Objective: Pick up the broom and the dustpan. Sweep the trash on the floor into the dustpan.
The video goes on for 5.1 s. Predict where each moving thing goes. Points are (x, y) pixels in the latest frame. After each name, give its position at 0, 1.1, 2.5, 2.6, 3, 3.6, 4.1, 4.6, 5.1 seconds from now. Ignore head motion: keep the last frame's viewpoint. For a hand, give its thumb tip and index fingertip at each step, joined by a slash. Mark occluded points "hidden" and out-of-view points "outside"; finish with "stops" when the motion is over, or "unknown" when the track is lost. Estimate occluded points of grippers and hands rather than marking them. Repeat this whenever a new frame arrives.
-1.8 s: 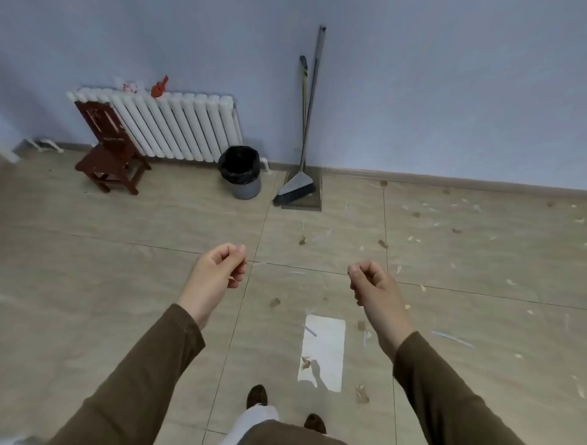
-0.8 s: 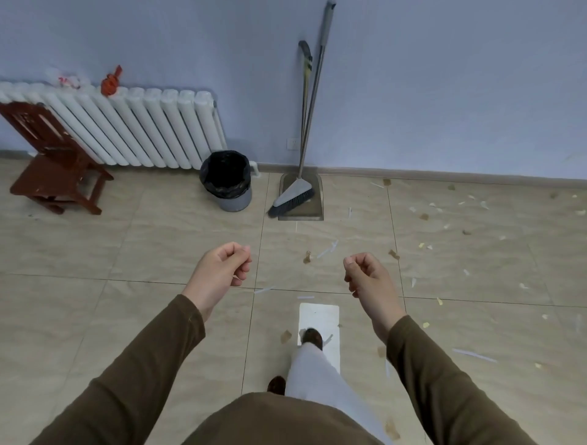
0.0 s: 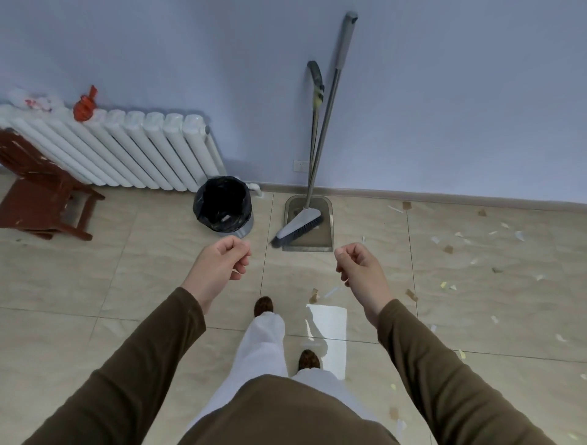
grey long-handled broom: (317, 165) (317, 165) (326, 199) (332, 203) (342, 231) (382, 246) (417, 263) (400, 271) (370, 284)
long-handled dustpan: (310, 226) (310, 226) (317, 131) (318, 133) (322, 138) (311, 163) (292, 204) (312, 267) (323, 320)
left hand: (247, 241)/(249, 256) (309, 70)/(304, 74) (314, 98)/(316, 86) (315, 102)/(319, 91) (316, 117)/(310, 107) (290, 124)/(292, 119) (277, 166)/(270, 158) (269, 231)/(256, 221) (261, 290)/(244, 284)
right hand: (339, 249)/(339, 259) (355, 77)/(349, 88) (345, 96)/(340, 110) (350, 101)/(345, 113) (368, 158)/(369, 169) (436, 195)/(427, 193) (437, 273)/(435, 276) (423, 306)/(426, 298) (407, 337)/(407, 324)

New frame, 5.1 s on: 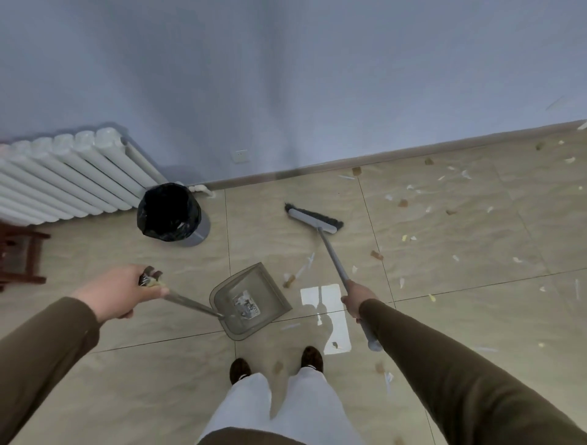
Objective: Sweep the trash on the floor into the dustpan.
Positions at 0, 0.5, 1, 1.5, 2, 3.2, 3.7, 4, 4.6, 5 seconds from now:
grey long-handled broom: (332, 255) (313, 318) (278, 366) (272, 378) (243, 411) (343, 437) (264, 434) outside outside outside
long-handled dustpan: (247, 302) (219, 352) (198, 378) (194, 392) (175, 407) outside outside outside outside outside
bunch of paper scraps: (295, 274) (295, 274) (275, 296) (236, 335) (234, 338) (221, 422) outside outside outside outside
left hand: (169, 289)/(152, 288) (160, 325)/(139, 330) (154, 345)/(131, 353) (148, 358)/(125, 363) (129, 374)/(106, 380) outside outside outside outside outside
right hand: (346, 297)/(348, 284) (346, 389)/(343, 362) (294, 424)/(293, 410) outside/(287, 422) outside outside outside/(306, 434) outside outside outside

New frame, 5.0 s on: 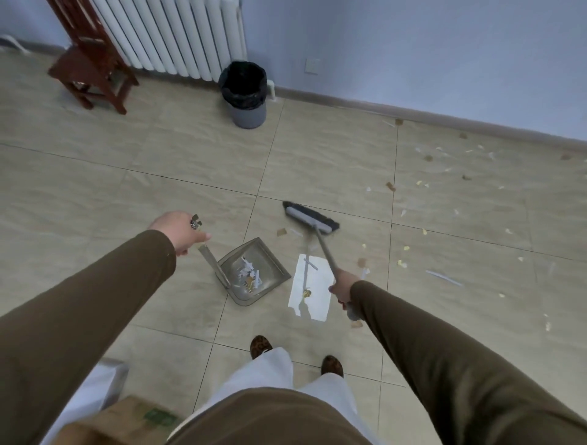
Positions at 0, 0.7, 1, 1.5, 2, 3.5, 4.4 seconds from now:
grey long-handled broom: (326, 250) (333, 282) (334, 310) (330, 305) (372, 299) (379, 345) (356, 434)
long-handled dustpan: (250, 272) (276, 294) (275, 301) (281, 303) (293, 335) (299, 414) (294, 432)
bunch of paper scraps: (249, 276) (277, 299) (277, 304) (284, 308) (294, 339) (300, 420) (297, 434)
left hand: (210, 234)/(191, 238) (223, 260)/(206, 268) (225, 265)/(206, 275) (229, 275)/(212, 282) (224, 316)/(208, 321) (243, 381)/(228, 385) (237, 397)/(222, 403)
right hand: (335, 289)/(337, 278) (358, 334)/(351, 308) (376, 350)/(368, 337) (352, 343)/(348, 328) (415, 350)/(404, 325) (399, 394)/(398, 380) outside

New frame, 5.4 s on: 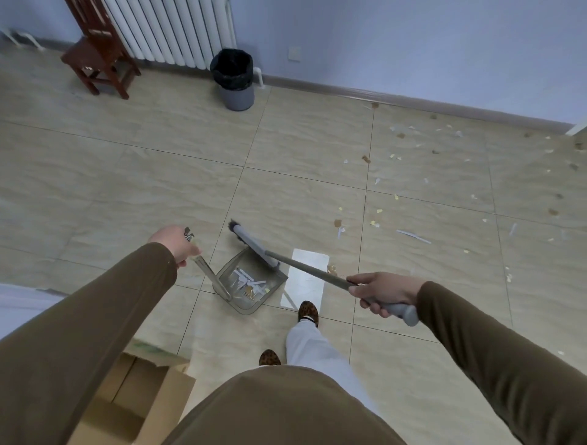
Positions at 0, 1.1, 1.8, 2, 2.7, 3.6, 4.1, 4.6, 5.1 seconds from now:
grey long-handled broom: (303, 267) (386, 285) (440, 347) (458, 356) (461, 316) (399, 211) (419, 223) (402, 244) (403, 198)
long-handled dustpan: (247, 281) (285, 311) (383, 355) (385, 357) (391, 331) (363, 240) (362, 235) (357, 235) (354, 211)
bunch of paper scraps: (248, 284) (285, 315) (385, 360) (387, 362) (392, 336) (364, 244) (362, 240) (358, 239) (355, 215)
left hand: (197, 250)/(187, 253) (238, 282)/(225, 281) (331, 325)/(324, 333) (333, 328)/(325, 335) (341, 302)/(330, 307) (329, 212)/(323, 215) (328, 208)/(320, 212) (323, 209)/(315, 212) (320, 183)/(313, 186)
right hand: (349, 289)/(345, 279) (419, 328)/(411, 313) (479, 378)/(473, 376) (525, 393)/(506, 370) (528, 379)/(505, 350) (413, 237)/(412, 236) (463, 256)/(450, 250) (438, 271)/(427, 266) (437, 234)/(430, 224)

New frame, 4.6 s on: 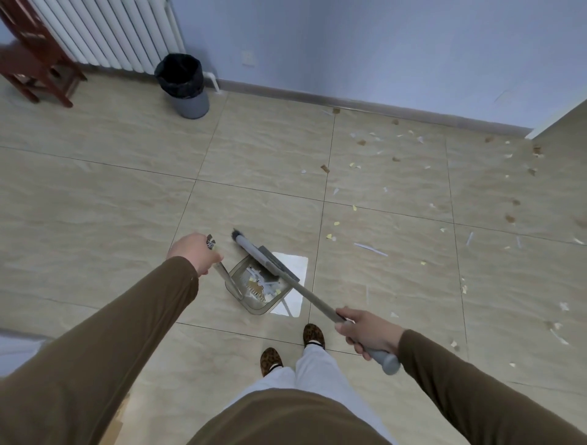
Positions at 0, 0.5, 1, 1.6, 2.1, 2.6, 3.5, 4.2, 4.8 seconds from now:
grey long-handled broom: (305, 292) (304, 242) (340, 175) (358, 116) (342, 109) (350, 94) (352, 110) (397, 126) (375, 159)
long-handled dustpan: (259, 282) (255, 256) (281, 187) (302, 129) (302, 106) (308, 102) (319, 105) (325, 119) (322, 143)
bunch of paper scraps: (260, 286) (255, 260) (281, 191) (302, 133) (301, 109) (308, 105) (318, 108) (324, 122) (321, 145)
left hand: (219, 255)/(210, 259) (215, 225)/(205, 230) (243, 156)/(234, 158) (270, 99)/(261, 99) (278, 77)/(270, 78) (279, 76)/(273, 73) (287, 78)/(281, 74) (298, 87)/(289, 83) (299, 106)/(290, 103)
right hand: (338, 325)/(331, 316) (336, 284)/(331, 272) (366, 208)/(361, 202) (373, 140)/(370, 140) (345, 127)/(347, 132) (378, 113)/(374, 113) (365, 127)/(360, 131) (414, 154)/(410, 154) (400, 183)/(395, 186)

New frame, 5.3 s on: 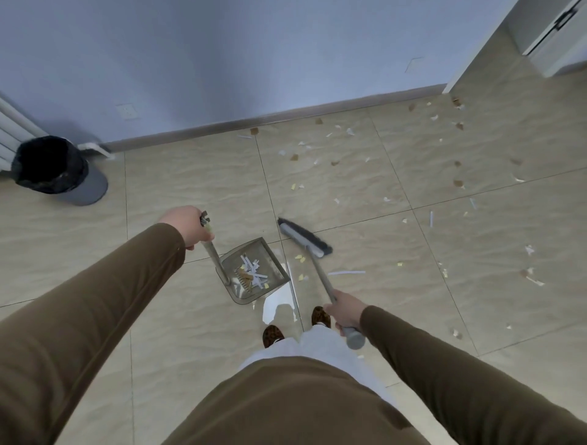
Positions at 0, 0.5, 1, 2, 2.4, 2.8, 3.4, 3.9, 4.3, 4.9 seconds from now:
grey long-handled broom: (317, 266) (321, 278) (318, 298) (353, 307) (362, 292) (367, 365) outside outside outside outside
long-handled dustpan: (250, 271) (259, 277) (263, 288) (280, 321) (281, 354) outside outside outside outside outside
bunch of paper scraps: (249, 275) (258, 283) (266, 293) (283, 327) (284, 360) outside outside outside outside outside
left hand: (212, 234)/(200, 232) (210, 248)/(196, 244) (206, 265)/(192, 263) (210, 317)/(199, 325) (202, 367)/(186, 370) outside outside outside outside outside
right hand: (328, 307)/(327, 301) (351, 319)/(344, 303) (359, 333)/(349, 318) (414, 336)/(393, 315) (402, 325)/(389, 309) (412, 406)/(399, 384) outside outside outside outside

